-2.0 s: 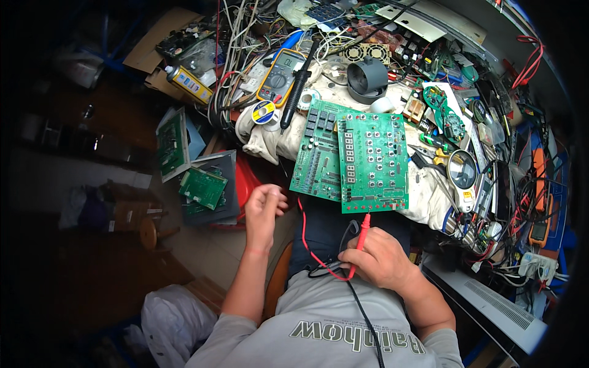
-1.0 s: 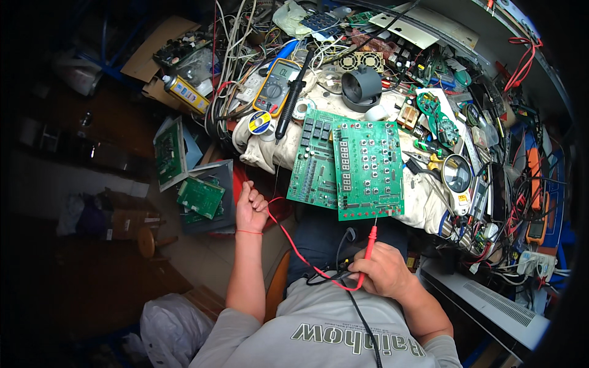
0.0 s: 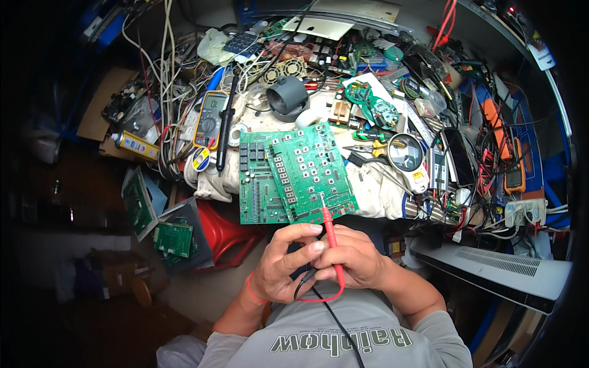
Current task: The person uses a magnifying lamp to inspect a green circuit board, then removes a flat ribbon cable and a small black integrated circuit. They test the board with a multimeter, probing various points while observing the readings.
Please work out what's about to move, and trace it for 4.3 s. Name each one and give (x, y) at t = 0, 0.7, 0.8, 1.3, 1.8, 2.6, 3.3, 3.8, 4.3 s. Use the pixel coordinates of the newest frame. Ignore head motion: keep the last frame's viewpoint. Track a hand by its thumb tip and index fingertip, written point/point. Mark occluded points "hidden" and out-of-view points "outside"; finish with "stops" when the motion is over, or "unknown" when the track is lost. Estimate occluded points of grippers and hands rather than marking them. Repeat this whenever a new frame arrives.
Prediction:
red multimeter probe: (330, 232) (359, 145) (381, 132) (375, 149) (348, 162) stops
black multimeter probe: (310, 272) (279, 146) (258, 143) (236, 162) (314, 170) (317, 170) (322, 170) stops
left hand: (324, 273)/(325, 243) (261, 153)/(272, 139) (238, 150)/(252, 131) (207, 177)/(221, 153) (324, 165)/(322, 153) (326, 166)/(323, 157) (331, 167)/(328, 157) stops
right hand: (311, 277)/(316, 261) (366, 148)/(361, 133) (389, 143)/(381, 127) (392, 157)/(377, 148) (347, 161)/(347, 153) (346, 163)/(347, 157) stops

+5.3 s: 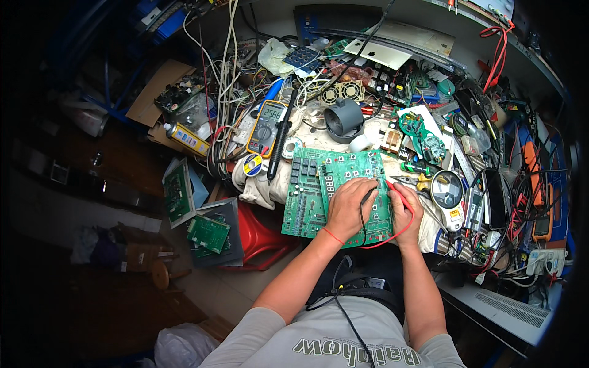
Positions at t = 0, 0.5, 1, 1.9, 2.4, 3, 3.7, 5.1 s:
black multimeter probe: (366, 196) (367, 196) (366, 196) (363, 196) (361, 196) (364, 195) (357, 191) (354, 186)

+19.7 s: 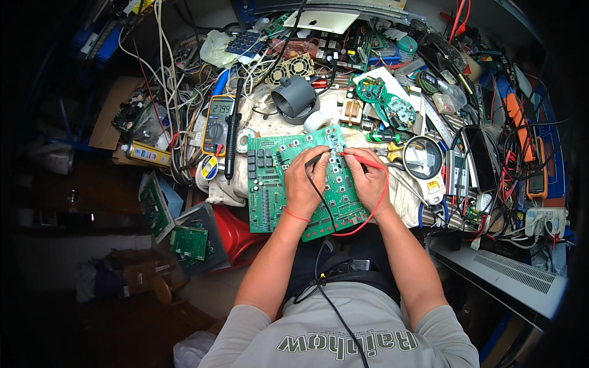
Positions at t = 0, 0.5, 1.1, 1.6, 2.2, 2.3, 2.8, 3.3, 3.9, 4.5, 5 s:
red multimeter probe: (363, 159) (363, 159) (363, 159) (364, 159) (365, 159) (366, 158) (367, 157) (368, 155) (368, 144) stops

